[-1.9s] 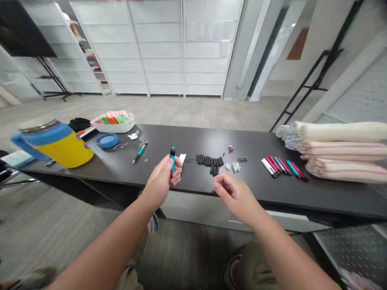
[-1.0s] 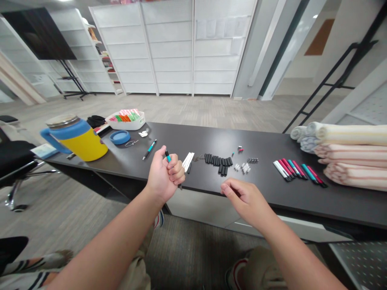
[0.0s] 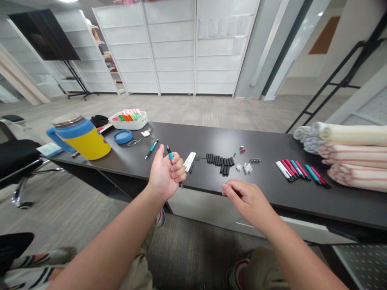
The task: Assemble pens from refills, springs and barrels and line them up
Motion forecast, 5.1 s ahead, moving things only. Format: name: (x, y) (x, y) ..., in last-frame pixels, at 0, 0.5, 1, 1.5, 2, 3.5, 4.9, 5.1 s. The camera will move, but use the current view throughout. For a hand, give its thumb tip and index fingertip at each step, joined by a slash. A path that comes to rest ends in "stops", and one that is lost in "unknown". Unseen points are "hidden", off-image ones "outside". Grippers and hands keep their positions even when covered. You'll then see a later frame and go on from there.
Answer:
teal pen: (173, 162) (172, 151) (165, 155) (160, 153) (155, 150) stops
thin black pen tube: (191, 168) (191, 168) (191, 168) (191, 168) (191, 168) (191, 168) (203, 170) (208, 172)
left hand: (166, 145)/(172, 163) (178, 152)/(178, 150) (167, 153)/(166, 155) (162, 152)/(159, 151) (153, 154)/(152, 154) (159, 152)/(157, 150) (206, 176)/(200, 174) (204, 174)/(202, 176)

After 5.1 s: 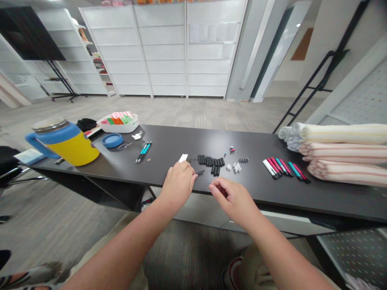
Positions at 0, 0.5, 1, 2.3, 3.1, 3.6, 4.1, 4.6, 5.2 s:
thin black pen tube: (199, 173) (207, 184) (212, 184) hidden (199, 171) (201, 168) (200, 159) (180, 161) (163, 163)
white pen barrel: (270, 168) (270, 168) (270, 168) (270, 168) (270, 168) (267, 169) (238, 163) (201, 165) (192, 165)
left hand: (196, 176)/(194, 178) (207, 186)/(205, 185) (173, 167)/(176, 168) (200, 184)/(200, 183) (199, 174)/(197, 174) (200, 172)/(198, 172) (201, 163)/(202, 163) (195, 164)/(200, 171) (166, 164)/(166, 162)
right hand: (211, 187)/(213, 192) (213, 186)/(212, 185) (213, 186)/(212, 185) (204, 184)/(203, 184) (269, 173)/(273, 172) (270, 173)/(272, 177) (239, 168)/(233, 173) (203, 169)/(200, 175) (195, 168)/(195, 173)

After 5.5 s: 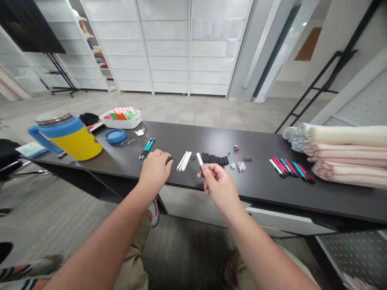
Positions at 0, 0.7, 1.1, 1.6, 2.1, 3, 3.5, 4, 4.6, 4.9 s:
white pen barrel: (201, 163) (198, 167) (198, 170) (201, 172) (200, 171) (201, 172) (201, 172) (201, 172) (201, 172) (198, 170)
left hand: (170, 161)/(171, 158) (204, 169)/(207, 172) (202, 171)/(205, 175) (204, 172)/(206, 177) (204, 172)/(206, 178) (205, 173)/(207, 179) (205, 173)/(207, 179) (206, 174)/(207, 179) (205, 174)/(207, 179) (203, 170)/(204, 177)
right hand: (203, 166)/(201, 171) (202, 178)/(202, 180) (246, 167)/(246, 165) (246, 167)/(246, 168) (247, 167)/(247, 169) (238, 165)/(237, 165) (239, 164)/(237, 165) (239, 164)/(237, 165) (234, 168)/(236, 168) (234, 170)/(235, 170)

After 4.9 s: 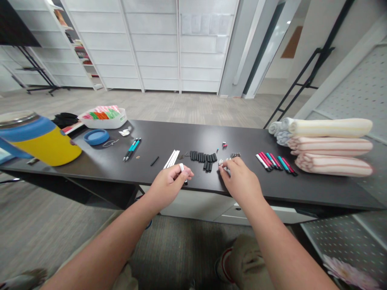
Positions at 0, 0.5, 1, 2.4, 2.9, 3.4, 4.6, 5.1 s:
white pen barrel: (183, 170) (184, 173) (185, 174) (188, 172) (159, 163) (159, 164) (191, 185) (188, 176)
small clear plastic pen part: (221, 165) (201, 177) hidden hidden hidden hidden hidden hidden
left hand: (188, 170)/(191, 177) (199, 176)/(195, 180) (198, 176)/(198, 181) (192, 174)/(193, 179) (164, 163)/(160, 169) (162, 165)/(159, 170) (200, 184)/(197, 184) (191, 178)/(190, 176)
right hand: (222, 168)/(223, 168) (201, 177)/(200, 177) (201, 180)/(198, 181) (200, 184)/(198, 183) (198, 187)/(197, 188) (198, 187)/(197, 191) (207, 173)/(200, 178) (201, 183)/(200, 181)

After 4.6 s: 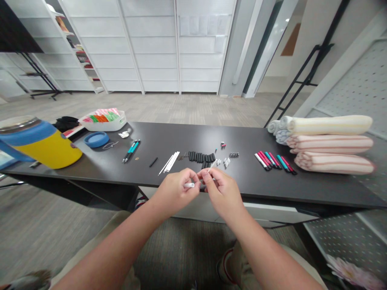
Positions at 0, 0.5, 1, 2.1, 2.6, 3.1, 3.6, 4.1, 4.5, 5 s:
white pen barrel: (189, 185) (187, 177) hidden (194, 182) stops
white pen refill: (200, 183) (195, 178) (197, 183) (206, 179) stops
left hand: (198, 184)/(195, 185) (189, 179)/(188, 176) (190, 184)/(187, 186) (195, 184)/(192, 190) (195, 184)/(192, 189) (195, 182)/(191, 185) stops
right hand: (204, 173)/(198, 179) (199, 183)/(199, 181) (199, 187)/(197, 180) (202, 181)/(199, 181) stops

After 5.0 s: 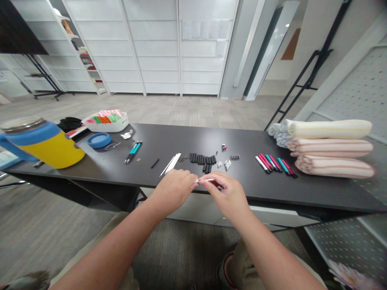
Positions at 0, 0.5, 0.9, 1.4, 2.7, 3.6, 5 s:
white pen barrel: (196, 181) (196, 181) (173, 161) (145, 160) (161, 164) (173, 171) (178, 174)
white pen refill: (208, 180) (207, 180) (178, 152) (152, 151) (169, 157) (184, 166) (187, 170)
small metal spring: hidden hidden hidden hidden (186, 159) (194, 164) (194, 168)
left hand: (196, 184)/(192, 187) (196, 185)/(193, 187) (177, 163)/(176, 169) (157, 161)/(151, 162) (166, 163)/(165, 165) (178, 171)/(176, 170) (179, 175)/(177, 173)
right hand: (202, 181)/(199, 183) (202, 181)/(198, 181) (201, 182)/(200, 177) (203, 179)/(200, 179) (190, 161)/(188, 160) (199, 165)/(196, 164) (199, 172)/(195, 167)

